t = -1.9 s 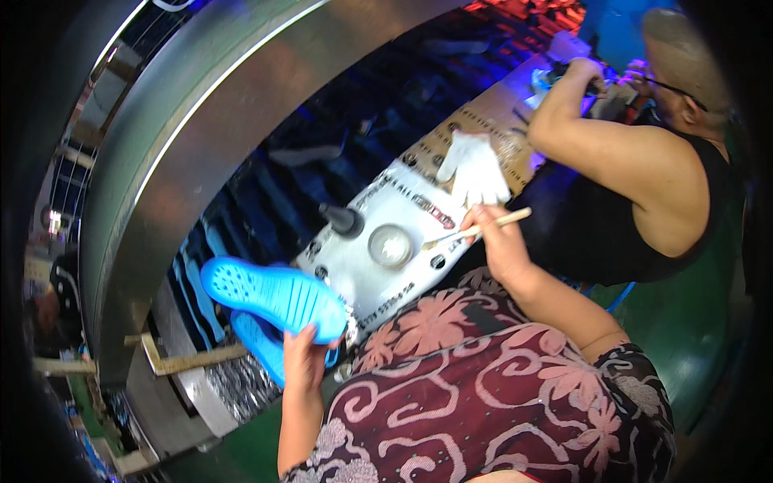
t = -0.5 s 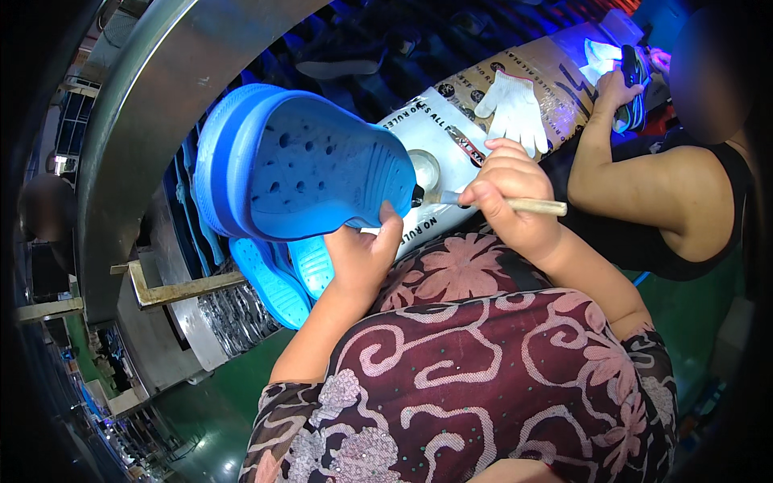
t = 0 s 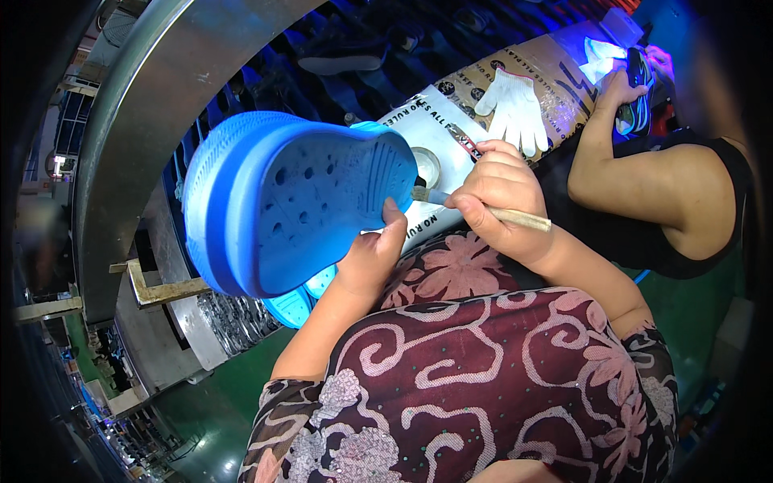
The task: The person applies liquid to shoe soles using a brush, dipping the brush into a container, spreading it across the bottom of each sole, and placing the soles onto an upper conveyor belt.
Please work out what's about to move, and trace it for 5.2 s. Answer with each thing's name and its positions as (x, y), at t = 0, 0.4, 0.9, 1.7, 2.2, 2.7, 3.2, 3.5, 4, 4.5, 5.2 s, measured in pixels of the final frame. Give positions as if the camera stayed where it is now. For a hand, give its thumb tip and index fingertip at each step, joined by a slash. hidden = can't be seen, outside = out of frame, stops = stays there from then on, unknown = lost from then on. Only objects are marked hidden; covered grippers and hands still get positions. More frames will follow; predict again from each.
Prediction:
wooden-handled brush: (481, 209) (494, 199) (484, 211) (554, 191) (546, 184) (512, 178) (506, 168) (500, 177) (436, 168) (465, 155) (475, 180)
blue shoe sole: (287, 309) (287, 309) (287, 309) (287, 309) (287, 309) (278, 276) (277, 241) (298, 173) (335, 226) (294, 197) (270, 170)
left hand: (386, 202)/(373, 175) (381, 199)/(374, 182) (391, 207)/(376, 166) outside (365, 138)/(360, 117) (271, 295)/(263, 294) (310, 265)/(302, 244) (348, 220)/(323, 199) (331, 264)/(340, 254) (344, 241)/(329, 224) (352, 216)/(325, 199)
right hand: (463, 199)/(467, 202) (479, 184)/(479, 192) (471, 196)/(474, 205) (550, 169)/(542, 178) (541, 165)/(540, 176) (497, 156)/(487, 159) (514, 142)/(491, 163) (487, 156)/(477, 173) (420, 169)/(428, 168) (452, 139)/(448, 154) (467, 157)/(454, 174)

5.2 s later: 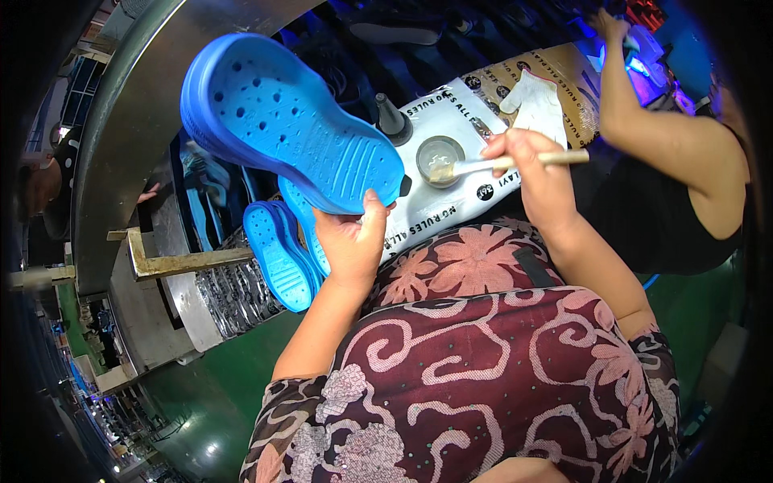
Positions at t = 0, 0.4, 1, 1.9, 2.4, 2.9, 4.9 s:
wooden-handled brush: (510, 163) (488, 189) (495, 186) (561, 217) (562, 177) (579, 182) (555, 192)
blue shoe sole: (294, 127) (313, 106) (307, 113) (421, 178) (345, 45) hidden hidden
blue shoe sole: (304, 223) (304, 223) (304, 223) hidden hidden hidden (320, 128)
left hand: (373, 193)/(345, 173) (392, 198)/(373, 177) (390, 198)/(374, 180) (399, 198)/(391, 174) (388, 190)/(364, 124) unknown
right hand: (505, 137)/(487, 156) (465, 177)/(471, 184) (466, 179)/(476, 183) (474, 182)/(480, 193) (541, 158)/(532, 176) (575, 160)/(560, 175) (539, 169)/(529, 187)

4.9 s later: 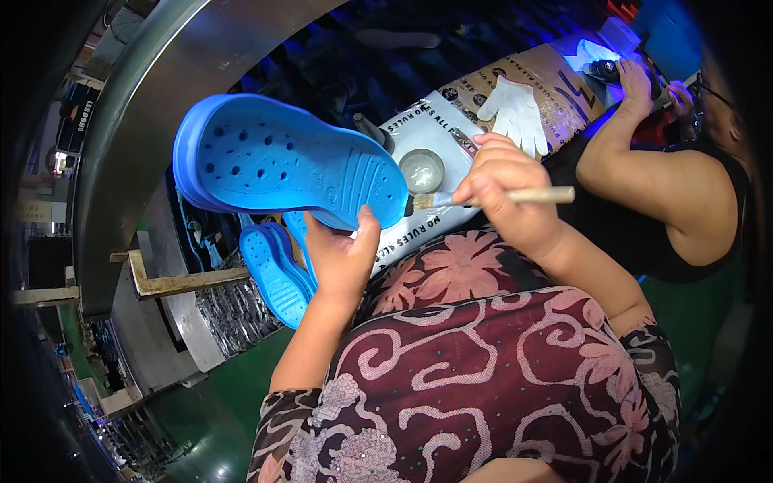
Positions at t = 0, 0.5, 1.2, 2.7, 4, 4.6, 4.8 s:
wooden-handled brush: (493, 197) (479, 209) (473, 207) (542, 182) (481, 185) (466, 191) (455, 200)
blue shoe sole: (275, 273) (275, 273) (275, 273) hidden (289, 176) (318, 139) (318, 137)
left hand: (368, 207)/(332, 181) (371, 209)/(341, 180) (378, 208)/(339, 175) outside (348, 229)/(313, 205) (371, 221)/(324, 193) (374, 220)/(326, 194)
right hand: (472, 179)/(470, 194) (452, 200)/(461, 205) (449, 198)/(458, 204) (539, 157)/(525, 175) (466, 160)/(459, 185) (437, 180)/(443, 193) (427, 191)/(438, 198)

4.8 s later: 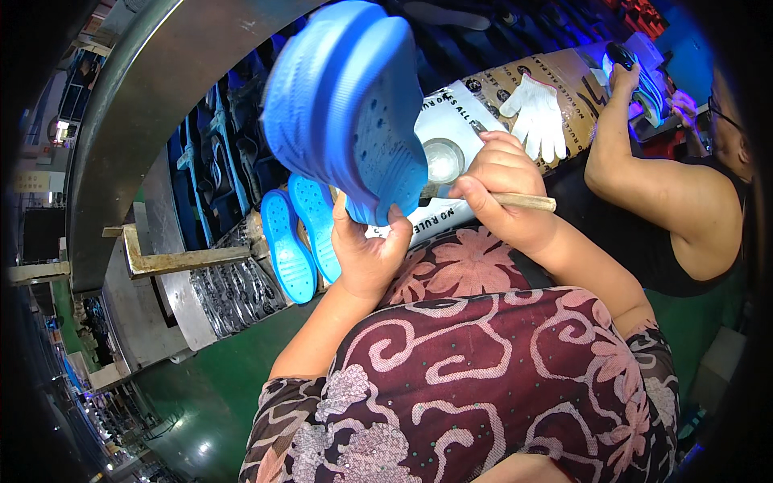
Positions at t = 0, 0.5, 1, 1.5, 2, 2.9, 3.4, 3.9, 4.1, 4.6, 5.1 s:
wooden-handled brush: (489, 197) (497, 201) (487, 202) (510, 193) (573, 200) (531, 186) (529, 184) (529, 174) (519, 178) (507, 194) (490, 211)
blue shoe sole: (348, 115) (343, 122) (322, 123) (339, 120) (541, 70) hidden hidden hidden hidden hidden hidden
blue shoe sole: (316, 227) (316, 227) (316, 227) (316, 227) (316, 227) (316, 227) (325, 221) (289, 191) (296, 162) (308, 137) (302, 137)
left hand: (395, 210)/(350, 178) (396, 209)/(350, 185) (392, 207)/(341, 178) (388, 204)/(344, 180) (556, 130)/(517, 61) (300, 249)/(283, 241) (318, 241)/(303, 235) (338, 216)/(328, 197) (364, 206)/(337, 182) (385, 203)/(356, 172) (389, 201)/(358, 173)
right hand: (463, 185)/(471, 193) (468, 197)/(475, 201) (472, 185)/(471, 200) (490, 177)/(488, 190) (554, 174)/(544, 189) (519, 168)/(506, 184) (521, 160)/(508, 184) (523, 148)/(506, 172) (504, 154)/(492, 178) (477, 184)/(479, 194) (465, 200)/(471, 203)

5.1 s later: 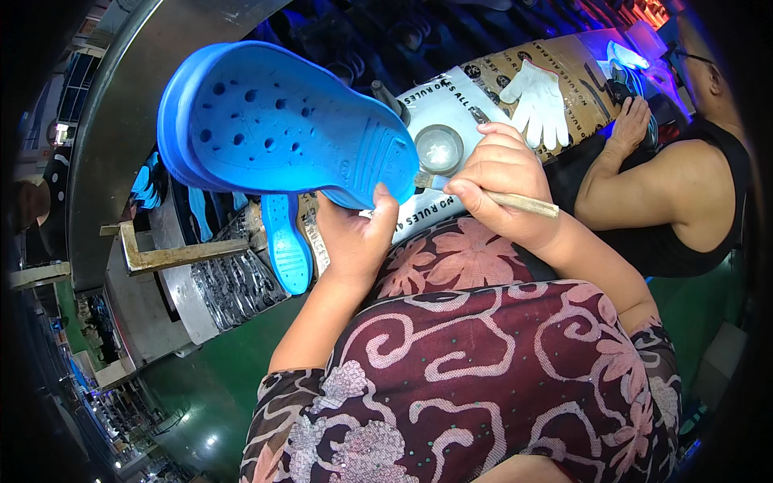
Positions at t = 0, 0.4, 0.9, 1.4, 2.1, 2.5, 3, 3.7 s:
wooden-handled brush: (487, 196) (492, 196) (498, 179) (530, 170) (559, 172) (572, 169) (547, 174) (471, 140)
blue shoe sole: (290, 124) (274, 157) (268, 146) (305, 115) (425, 160) hidden hidden hidden
blue shoe sole: (285, 243) (285, 243) (285, 243) (285, 243) (285, 243) (283, 241) (282, 239) (328, 228)
left hand: (383, 188)/(351, 160) (382, 188)/(354, 156) (381, 183)/(348, 156) (371, 181)/(320, 141) (403, 220)/(406, 168) unknown
right hand: (460, 185)/(467, 188) (462, 187)/(466, 188) (470, 166)/(469, 182) (525, 139)/(505, 167) (549, 145)/(531, 167) (571, 145)/(551, 163) (541, 151)/(524, 169) (455, 136)/(460, 142)

